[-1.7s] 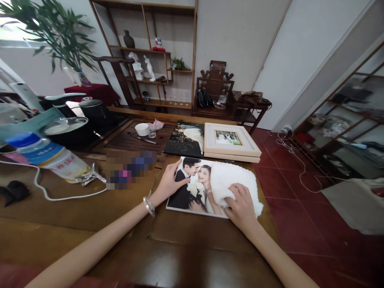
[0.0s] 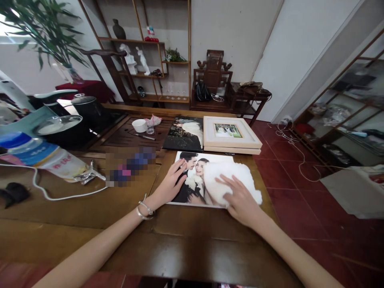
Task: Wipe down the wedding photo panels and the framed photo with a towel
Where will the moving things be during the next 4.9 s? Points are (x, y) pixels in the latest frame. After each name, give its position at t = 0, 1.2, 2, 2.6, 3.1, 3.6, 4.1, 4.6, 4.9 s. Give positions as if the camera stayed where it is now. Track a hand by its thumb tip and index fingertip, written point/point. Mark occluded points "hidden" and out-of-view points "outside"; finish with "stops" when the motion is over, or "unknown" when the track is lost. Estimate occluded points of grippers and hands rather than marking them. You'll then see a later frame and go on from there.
white folded towel: (230, 184) (230, 167) (232, 173) (232, 185) (230, 179) (228, 183) (225, 174) (226, 171) (226, 171)
right hand: (231, 202)/(224, 205) (228, 179)/(222, 178) (229, 187)/(223, 187) (233, 204)/(227, 208) (230, 195)/(223, 197) (229, 201)/(221, 202) (221, 191)/(214, 189) (222, 184)/(216, 180) (221, 187)/(215, 186)

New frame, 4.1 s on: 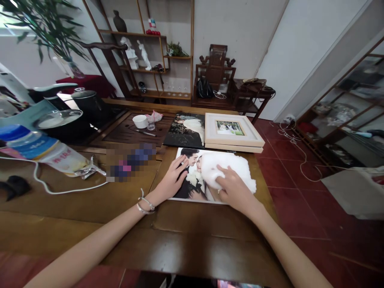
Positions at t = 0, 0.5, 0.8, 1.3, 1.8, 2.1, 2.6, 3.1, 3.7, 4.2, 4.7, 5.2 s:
white folded towel: (226, 172) (227, 168) (227, 169) (215, 171) (216, 165) (214, 190) (235, 173) (214, 189) (222, 184) (225, 187) (230, 163) (233, 183)
right hand: (222, 188)/(214, 187) (222, 181)/(216, 177) (222, 184)/(216, 183) (215, 188)/(209, 187) (210, 182)/(202, 179) (209, 213)/(202, 212) (228, 186)/(221, 185) (206, 213)/(200, 211) (211, 205)/(206, 202) (228, 211)/(218, 211) (229, 178)/(223, 180) (235, 205)/(228, 209)

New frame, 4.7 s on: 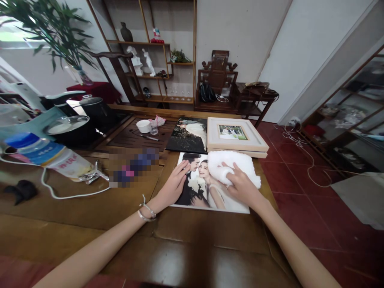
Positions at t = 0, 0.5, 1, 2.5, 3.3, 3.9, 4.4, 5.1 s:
white folded towel: (232, 169) (236, 190) (234, 196) (230, 168) (225, 168) (216, 195) (228, 174) (215, 187)
right hand: (232, 184)/(226, 186) (239, 213)/(231, 217) (237, 216)/(228, 217) (227, 182)/(221, 180) (221, 180)/(214, 178) (203, 214)/(198, 207) (218, 188)/(214, 185) (212, 207)/(206, 203)

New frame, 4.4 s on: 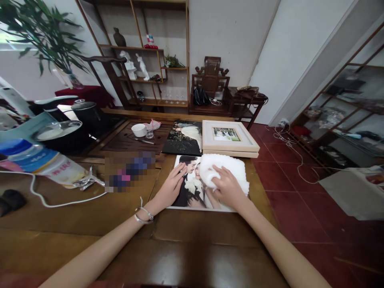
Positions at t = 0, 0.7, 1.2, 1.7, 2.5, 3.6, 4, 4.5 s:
white folded towel: (223, 174) (211, 187) (216, 171) (217, 177) (218, 203) (220, 166) (233, 204) (225, 171)
right hand: (214, 188)/(210, 185) (209, 206)/(203, 203) (210, 188)/(206, 186) (215, 193)/(210, 192) (228, 232)/(218, 236) (210, 169)/(218, 176) (241, 228)/(234, 233) (221, 184)/(220, 186)

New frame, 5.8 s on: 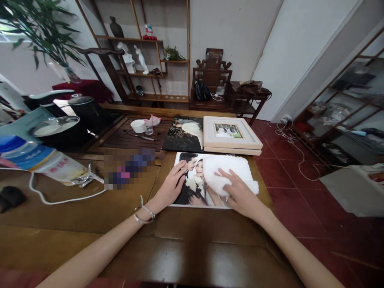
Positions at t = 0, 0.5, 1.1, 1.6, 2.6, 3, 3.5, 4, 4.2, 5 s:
white folded towel: (229, 176) (229, 188) (230, 181) (223, 180) (217, 165) (218, 173) (214, 173) (215, 167) (214, 183) (210, 180)
right hand: (232, 197)/(224, 198) (238, 210)/(230, 213) (234, 201)/(226, 203) (227, 206)/(219, 207) (216, 178)/(209, 179) (216, 190)/(208, 190) (214, 188)/(208, 189) (211, 182)/(203, 179) (211, 200)/(203, 198) (204, 200)/(197, 197)

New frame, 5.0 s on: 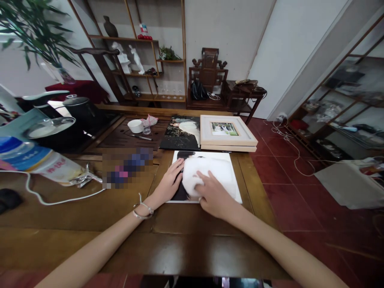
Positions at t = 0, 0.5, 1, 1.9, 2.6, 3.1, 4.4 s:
white folded towel: (208, 176) (214, 168) (197, 188) (194, 156) (230, 175) (229, 168) (227, 166)
left hand: (182, 173)/(188, 163) (183, 173)/(189, 164) (174, 168)/(180, 156) (184, 174)/(188, 167) (183, 173)/(189, 165) stops
right hand: (201, 196)/(195, 193) (207, 182)/(201, 177) (195, 216)/(187, 214) (187, 162)/(185, 163) (232, 191)/(226, 193) (230, 181)/(228, 184) (229, 182)/(221, 182)

